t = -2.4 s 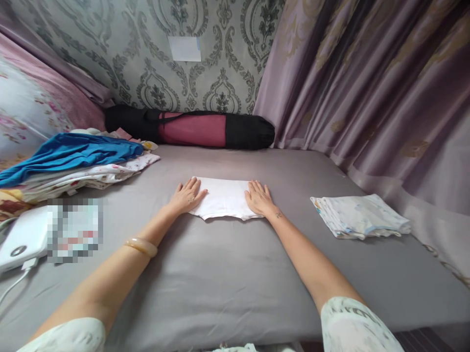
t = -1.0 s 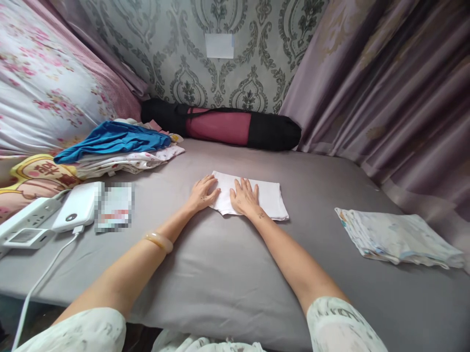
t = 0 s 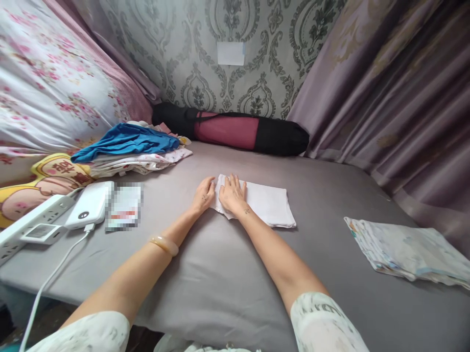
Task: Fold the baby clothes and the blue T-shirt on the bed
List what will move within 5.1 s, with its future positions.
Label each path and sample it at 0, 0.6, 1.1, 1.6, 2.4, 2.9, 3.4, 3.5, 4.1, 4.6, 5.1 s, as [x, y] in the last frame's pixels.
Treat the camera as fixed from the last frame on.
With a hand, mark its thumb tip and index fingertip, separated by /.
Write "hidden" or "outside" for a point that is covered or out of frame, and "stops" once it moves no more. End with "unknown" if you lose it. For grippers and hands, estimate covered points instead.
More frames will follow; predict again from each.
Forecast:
folded white baby garment: [255, 201] [255, 201] [255, 201] [254, 203] [260, 203] [355, 220] [447, 247] [431, 243] [401, 242] [398, 243] [405, 244]
left hand: [213, 183]/[217, 178] [215, 182]/[218, 178] [224, 194]/[226, 187] [220, 187]/[215, 190] [235, 179]/[232, 181] [329, 201]/[321, 199] [394, 230]/[382, 228] [393, 231]/[383, 231] [370, 233]/[366, 234] [379, 239]/[366, 237] [376, 241]/[367, 237]
right hand: [222, 186]/[226, 178] [221, 186]/[224, 177] [285, 201]/[283, 192] [291, 206]/[289, 208] [290, 205]/[291, 206] [390, 215]/[389, 216] unknown

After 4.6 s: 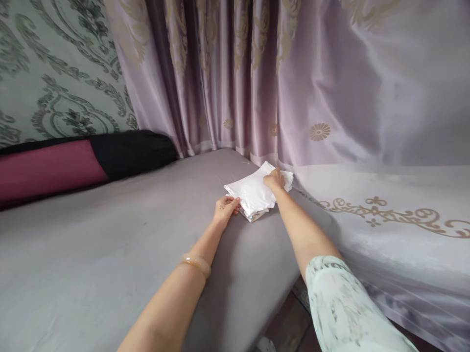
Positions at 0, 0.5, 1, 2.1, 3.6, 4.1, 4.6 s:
folded white baby garment: [256, 190] [255, 188] [124, 239] stops
left hand: [242, 198]/[237, 201] [242, 199]/[237, 201] [234, 211]/[230, 211] [113, 245]/[120, 249] unknown

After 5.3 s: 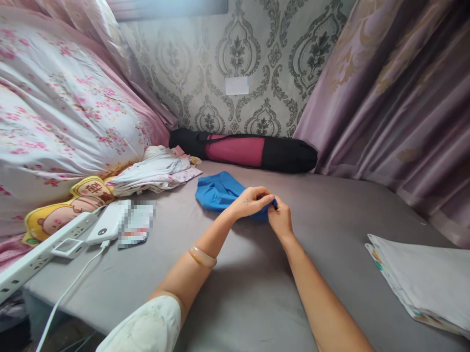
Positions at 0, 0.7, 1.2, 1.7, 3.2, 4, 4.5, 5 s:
blue Pepsi T-shirt: [226, 195] [283, 205] [292, 198] [309, 213] [265, 235] [275, 173] [278, 190] [271, 180]
left hand: [276, 198]/[274, 202] [270, 238]/[268, 239] unknown

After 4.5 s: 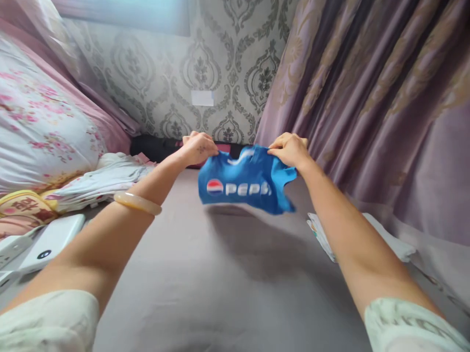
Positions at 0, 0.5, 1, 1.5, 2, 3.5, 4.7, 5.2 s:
blue Pepsi T-shirt: [242, 186] [236, 179] [236, 184] [234, 174] [233, 221] [224, 238] [222, 240] [222, 233]
right hand: [277, 135]/[276, 138] [277, 145]/[276, 145] [270, 151]/[268, 150] [282, 146]/[277, 138] [324, 146]/[320, 130] [248, 189]/[248, 191] [250, 188]/[250, 189] [256, 207]/[256, 203]

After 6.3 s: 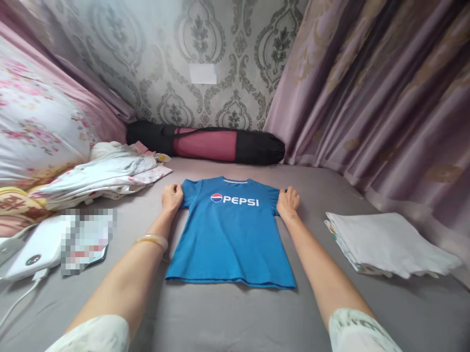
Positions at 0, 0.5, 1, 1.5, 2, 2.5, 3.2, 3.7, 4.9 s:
right hand: [286, 194]/[280, 192] [235, 189]/[235, 184] [229, 189]/[234, 183] [229, 189]/[234, 183] [229, 190]/[235, 182] [267, 206]/[262, 200] [289, 285]/[281, 268] [291, 272]/[284, 271] [297, 283]/[283, 287]

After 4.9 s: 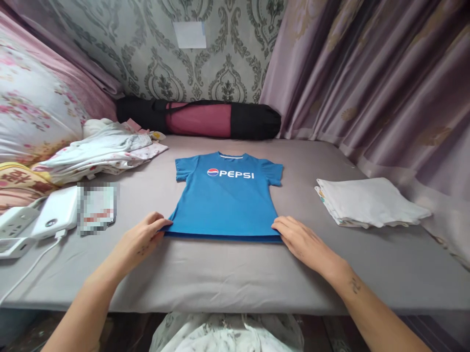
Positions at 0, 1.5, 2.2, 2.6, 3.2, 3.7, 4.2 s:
left hand: [164, 231]/[172, 225] [203, 190]/[202, 178] [208, 235]/[216, 216] [236, 225]/[243, 218] [220, 170]/[218, 170] [217, 165]/[214, 159] [219, 165]/[214, 161]
right hand: [286, 233]/[273, 237] [250, 188]/[251, 178] [266, 236]/[258, 220] [261, 210]/[259, 217] [238, 169]/[245, 164] [240, 163]/[245, 158] [246, 159]/[248, 156]

